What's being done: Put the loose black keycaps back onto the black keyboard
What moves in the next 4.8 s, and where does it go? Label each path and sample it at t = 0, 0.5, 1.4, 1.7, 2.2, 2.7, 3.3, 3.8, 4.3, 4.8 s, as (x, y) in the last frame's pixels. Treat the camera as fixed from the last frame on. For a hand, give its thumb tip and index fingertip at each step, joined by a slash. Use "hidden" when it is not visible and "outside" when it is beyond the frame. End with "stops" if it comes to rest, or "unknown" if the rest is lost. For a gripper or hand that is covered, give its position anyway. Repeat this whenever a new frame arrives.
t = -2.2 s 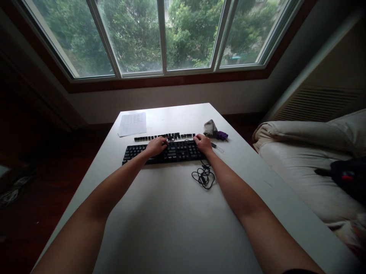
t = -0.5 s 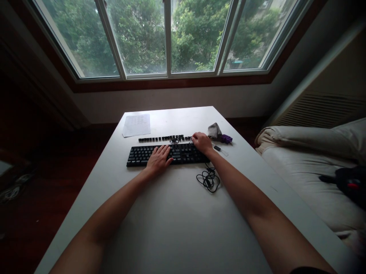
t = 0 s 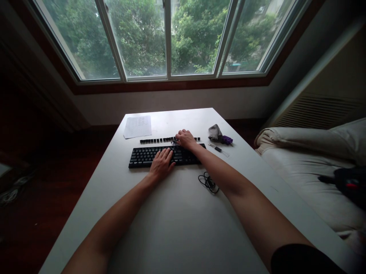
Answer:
black keycap: (177, 140) (176, 140) (177, 147) (176, 148) (176, 147) (176, 148) (176, 148) (177, 148) hidden hidden
left hand: (175, 162)/(174, 151) (175, 165)/(176, 153) (175, 165)/(176, 154) (175, 165)/(176, 154) (175, 165)/(176, 154) (175, 165)/(176, 154) (176, 165)/(177, 154) (178, 166)/(179, 154) stops
right hand: (178, 142)/(177, 139) (176, 142)/(176, 140) (178, 149)/(178, 149) (178, 149)/(178, 149) (179, 149)/(178, 148) (179, 149)/(178, 148) (180, 150)/(178, 149) (180, 150)/(179, 149) (182, 154)/(179, 149) (184, 148)/(182, 146)

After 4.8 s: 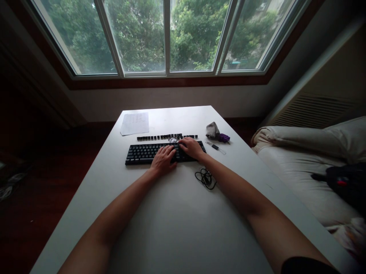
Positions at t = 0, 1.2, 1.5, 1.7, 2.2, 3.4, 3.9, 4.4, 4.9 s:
black keycap: (181, 137) (179, 136) (180, 143) (180, 144) (180, 145) hidden hidden hidden hidden
left hand: (176, 162)/(178, 150) (176, 162)/(178, 151) (175, 162)/(178, 151) (175, 162)/(179, 154) (175, 164)/(180, 160) stops
right hand: (180, 145)/(179, 143) (179, 137)/(179, 136) (182, 145)/(181, 145) (183, 146)/(182, 146) (183, 146)/(182, 145) (178, 142)/(182, 142) (177, 143)/(181, 142) (182, 138)/(182, 135) (181, 138)/(181, 136)

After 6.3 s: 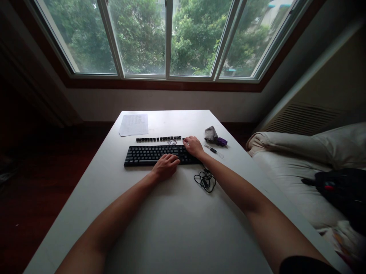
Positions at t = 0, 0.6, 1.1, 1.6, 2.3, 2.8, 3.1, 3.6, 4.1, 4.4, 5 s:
black keycap: (184, 139) (184, 139) (184, 139) (184, 138) (186, 145) (186, 147) (187, 147) hidden hidden hidden hidden
right hand: (184, 142)/(184, 142) (184, 144)/(185, 144) (185, 140)/(185, 137) (184, 140)/(183, 138) (188, 146)/(186, 145) (189, 148)/(186, 148) (188, 149)/(186, 148) (188, 142)/(185, 144) (187, 143)/(186, 144) (188, 143)/(186, 144) (187, 140)/(187, 138)

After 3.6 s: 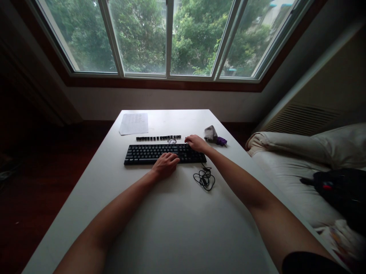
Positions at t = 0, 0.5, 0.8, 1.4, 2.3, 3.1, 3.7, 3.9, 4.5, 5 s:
black keycap: hidden hidden hidden (188, 137) (193, 140) (191, 145) (190, 145) hidden hidden hidden
right hand: (188, 142)/(185, 143) (187, 143)/(186, 143) (188, 143)/(186, 143) (187, 139)/(187, 137) (195, 142)/(192, 142) (193, 147)/(191, 146) (192, 147)/(191, 146) (192, 142)/(193, 143) (189, 143)/(191, 143) (194, 140)/(193, 141)

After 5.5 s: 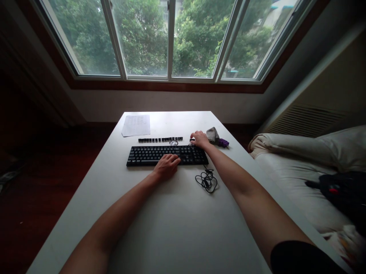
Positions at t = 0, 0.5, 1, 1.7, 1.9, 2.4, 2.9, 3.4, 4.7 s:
black keycap: (192, 140) (192, 141) (193, 140) (196, 146) (196, 147) (194, 147) hidden hidden hidden
right hand: (192, 141)/(191, 139) (193, 140)/(193, 139) (192, 141)/(191, 139) (197, 149)/(196, 148) (197, 149)/(196, 149) (197, 149)/(195, 148) (196, 145)/(196, 145) (196, 145)/(196, 145) (198, 142)/(198, 140)

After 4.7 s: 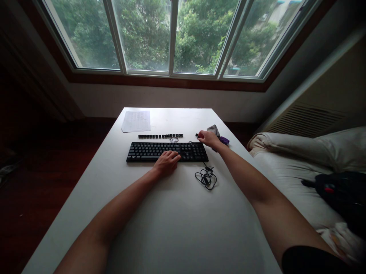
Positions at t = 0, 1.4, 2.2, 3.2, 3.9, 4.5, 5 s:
black keycap: (197, 135) (197, 135) (197, 135) (200, 139) (202, 145) hidden hidden
right hand: (199, 139)/(199, 137) (201, 141)/(200, 142) (200, 135)/(200, 135) (200, 141)/(200, 139) (203, 147)/(202, 147) (200, 153)/(199, 152) (199, 153)/(198, 147)

